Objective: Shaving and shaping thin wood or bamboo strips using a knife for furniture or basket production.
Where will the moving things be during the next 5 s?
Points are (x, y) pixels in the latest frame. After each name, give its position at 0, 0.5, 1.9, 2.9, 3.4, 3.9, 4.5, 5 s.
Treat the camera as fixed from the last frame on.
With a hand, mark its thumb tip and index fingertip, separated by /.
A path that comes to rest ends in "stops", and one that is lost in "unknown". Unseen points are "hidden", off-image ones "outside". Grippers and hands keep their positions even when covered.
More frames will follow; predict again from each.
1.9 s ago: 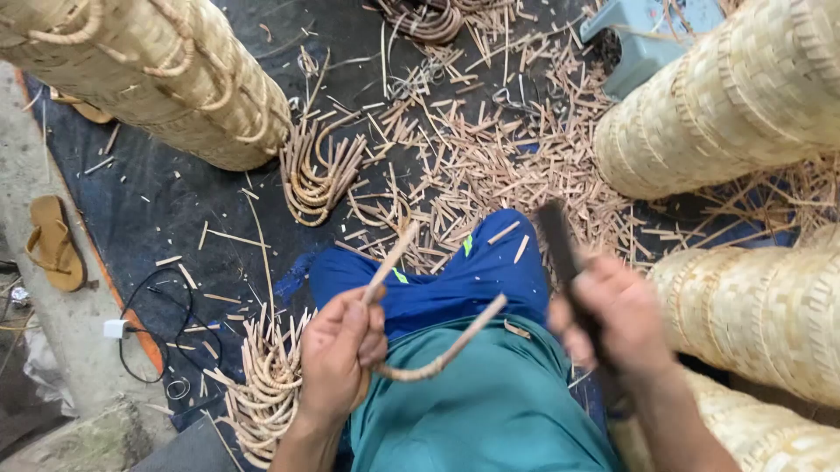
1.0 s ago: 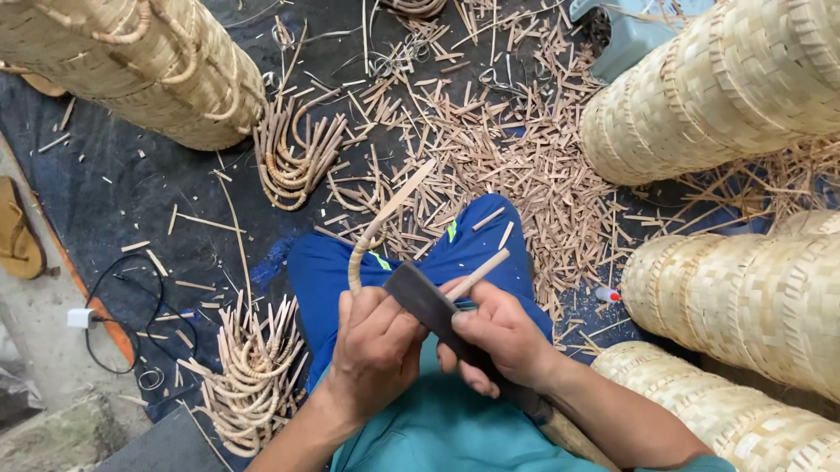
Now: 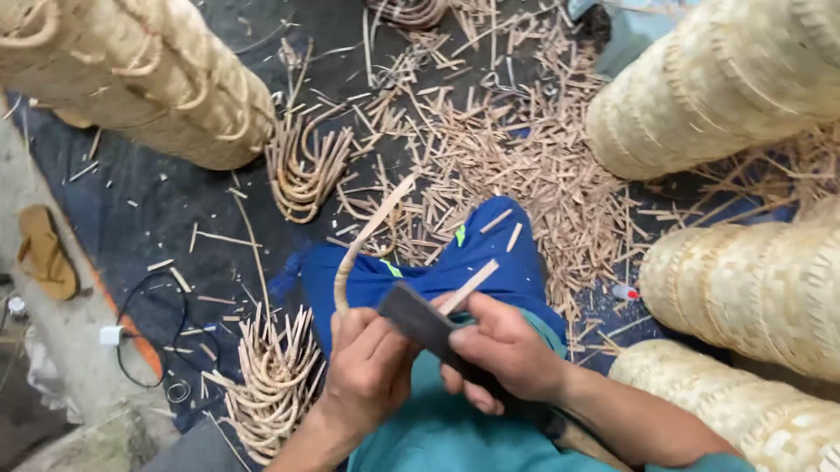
dark-bladed knife with wooden handle: (483, 375) (482, 370) (543, 306) (505, 295) (473, 319) (517, 341) (450, 373) (442, 374)
pale U-shaped rattan handle: (346, 321) (340, 346) (181, 407) hidden hidden hidden hidden hidden
U-shaped rattan handle with orange band: hidden hidden hidden (363, 240) (387, 331) (375, 401) (370, 409) (366, 422)
left hand: (414, 341)/(415, 335) (415, 359)/(415, 337) (238, 376)/(232, 368) (368, 257)/(367, 253) (363, 341)/(351, 302) (363, 319)/(382, 311) (372, 326)/(392, 323) (364, 340)/(382, 343)
right hand: (456, 333)/(430, 310) (464, 331)/(437, 323) (533, 253)/(523, 250) (491, 251)/(483, 250) (454, 275)/(444, 286) (498, 284)/(474, 271) (421, 343)/(410, 319) (419, 346)/(403, 322)

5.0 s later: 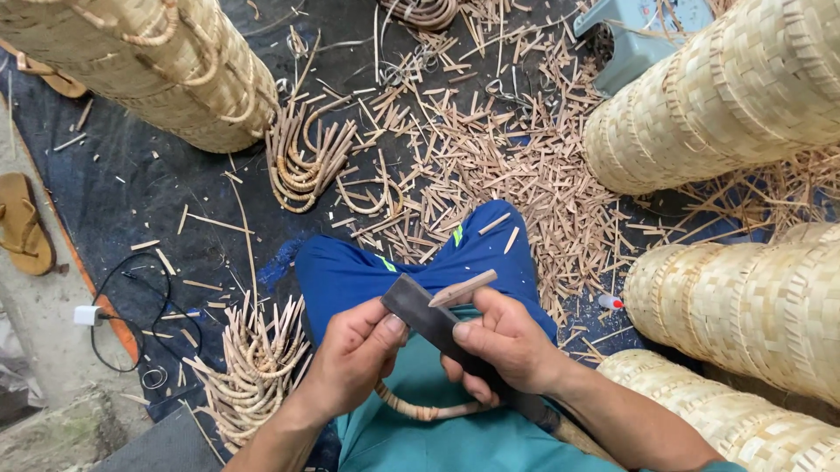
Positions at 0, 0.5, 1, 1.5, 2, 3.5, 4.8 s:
dark-bladed knife with wooden handle: (479, 361) (494, 353) (499, 357) (514, 343) (491, 358) (525, 344) (502, 363)
U-shaped rattan handle with orange band: (400, 404) (394, 416) (399, 416) (397, 419) (390, 410) (404, 350) (349, 354)
left hand: (401, 321)/(418, 325) (395, 337)/(419, 325) (404, 334)/(423, 325) (396, 346)/(414, 335) (394, 336)/(415, 326) (368, 284)/(385, 269) (421, 370)/(420, 348)
right hand: (459, 330)/(438, 307) (479, 315)/(461, 290) (481, 318)/(464, 294) (504, 304)/(479, 297) (476, 320)/(467, 304) (509, 299)/(490, 300) (487, 324)/(466, 324)

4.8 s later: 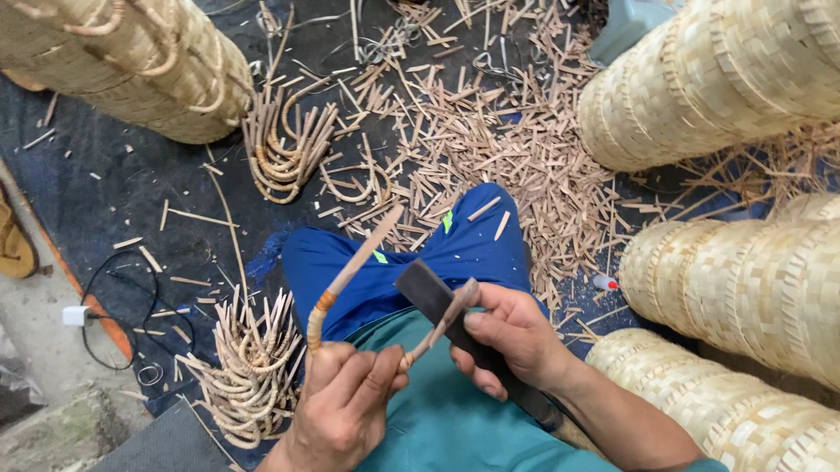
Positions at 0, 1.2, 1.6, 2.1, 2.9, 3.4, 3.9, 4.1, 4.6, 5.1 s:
dark-bladed knife with wooden handle: (488, 357) (619, 325) (486, 377) (491, 365) (577, 320) (513, 325) (470, 344) (504, 336) (516, 272) (520, 271)
U-shaped rattan handle with orange band: (325, 357) (274, 370) (344, 322) (334, 353) (286, 375) (293, 363) (286, 367) (282, 384) (226, 389) hidden
whitish U-shaped rattan handle: (349, 199) (349, 199) (349, 199) (349, 199) (349, 199) (349, 199) (349, 199) (349, 199) (349, 199) (337, 214)
left hand: (402, 369)/(399, 347) (362, 381)/(352, 368) (415, 339)/(418, 325) (419, 365)/(416, 340) (377, 378)/(369, 361) (372, 360)/(362, 338) (369, 366)/(358, 345) (362, 379)/(349, 363) (263, 353)/(232, 350) (353, 208)/(351, 201)
right hand: (471, 317)/(450, 317) (596, 254)/(581, 250) (461, 338)/(439, 322) (473, 325)/(451, 328) (562, 265)/(538, 273) (496, 275)/(473, 269) (447, 299)/(423, 277) (456, 279)/(443, 263) (498, 215)/(491, 221) (516, 241)/(507, 245)

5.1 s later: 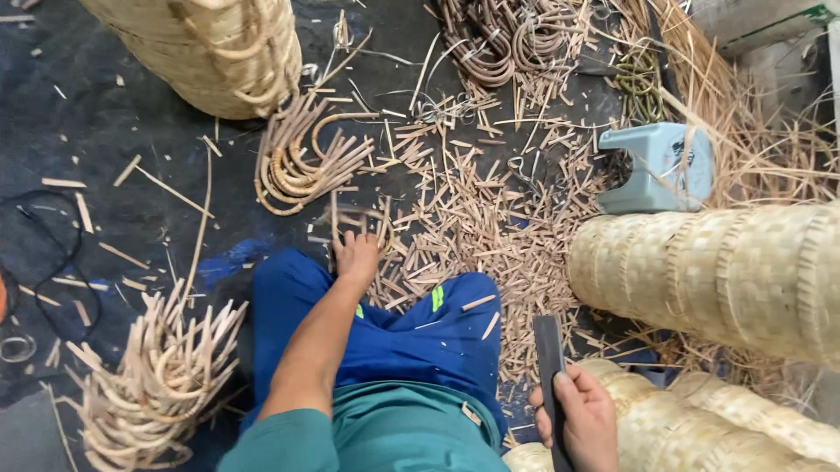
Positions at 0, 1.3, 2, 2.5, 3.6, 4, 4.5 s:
dark-bladed knife with wooden handle: (556, 406) (543, 449) outside outside outside outside outside
whitish U-shaped rattan handle: (352, 244) (457, 422) outside outside outside outside (450, 455)
left hand: (372, 245)/(371, 236) (473, 454)/(506, 438) (454, 432)/(472, 413) (495, 469)/(506, 469) outside/(488, 458) (407, 434)/(419, 410) outside/(509, 443)
right hand: (562, 376)/(548, 373) (542, 391)/(528, 392) (568, 452)/(535, 420) outside/(503, 430) (565, 465)/(529, 415) (732, 449)/(718, 431) (584, 449)/(554, 445)

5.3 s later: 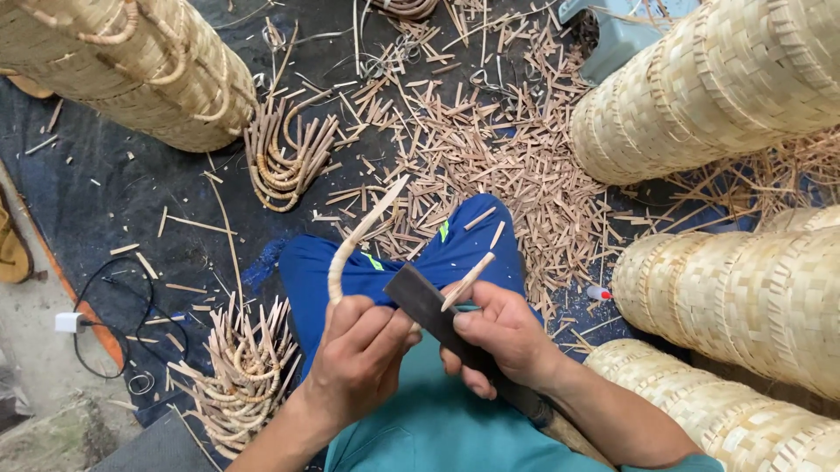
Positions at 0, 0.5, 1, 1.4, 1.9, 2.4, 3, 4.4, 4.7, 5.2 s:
dark-bladed knife with wooden handle: (478, 357) (489, 357) (512, 348) (491, 348) (523, 323) (501, 310) (476, 335) (459, 370) (475, 363) (538, 312)
whitish U-shaped rattan handle: (341, 308) (322, 342) (317, 330) (316, 336) (314, 338) (374, 335) (388, 401) (390, 425) (395, 418) (387, 422)
left hand: (415, 333)/(414, 315) (402, 366)/(401, 339) (393, 355)/(392, 333) (396, 359)/(396, 335) (390, 367)/(389, 347) (429, 401)/(432, 377) (375, 334)/(376, 291) (386, 344)/(407, 347) (393, 339)/(421, 333) (378, 337)/(405, 316)
right hand: (460, 316)/(438, 304) (472, 315)/(454, 305) (491, 305)/(471, 279) (478, 308)/(460, 304) (516, 277)/(492, 263) (485, 263)/(454, 256) (460, 293)/(437, 294) (441, 341)/(408, 311) (458, 324)/(425, 305) (509, 275)/(487, 262)

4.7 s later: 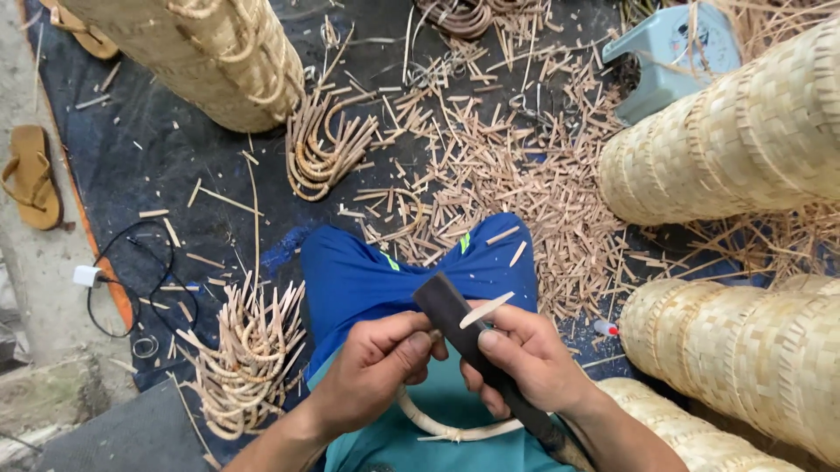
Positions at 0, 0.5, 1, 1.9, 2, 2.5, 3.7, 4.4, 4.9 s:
dark-bladed knife with wooden handle: (499, 375) (564, 335) (531, 342) (555, 294) (568, 293) (502, 282) (491, 341) (536, 326) (532, 321)
whitish U-shaped rattan handle: (417, 417) (406, 421) (369, 367) hidden hidden hidden hidden hidden hidden
tan U-shaped rattan handle: (413, 210) (413, 210) (413, 210) (393, 201) (395, 207) (388, 255) (431, 367) (399, 321) (395, 320)
left hand: (424, 340)/(450, 338) (407, 336)/(434, 320) (360, 308)/(371, 286) (404, 228)/(396, 213) (415, 228)/(400, 218) (392, 275)/(401, 269) (427, 298)/(446, 300) (384, 263)/(390, 241) (390, 263)/(411, 255)
right hand: (487, 335)/(454, 312) (541, 295)/(519, 280) (520, 298)/(499, 274) (560, 267)/(545, 263) (575, 277)/(560, 272) (495, 236)/(475, 238) (478, 301)/(457, 286) (538, 278)/(511, 277) (530, 276)/(505, 277)

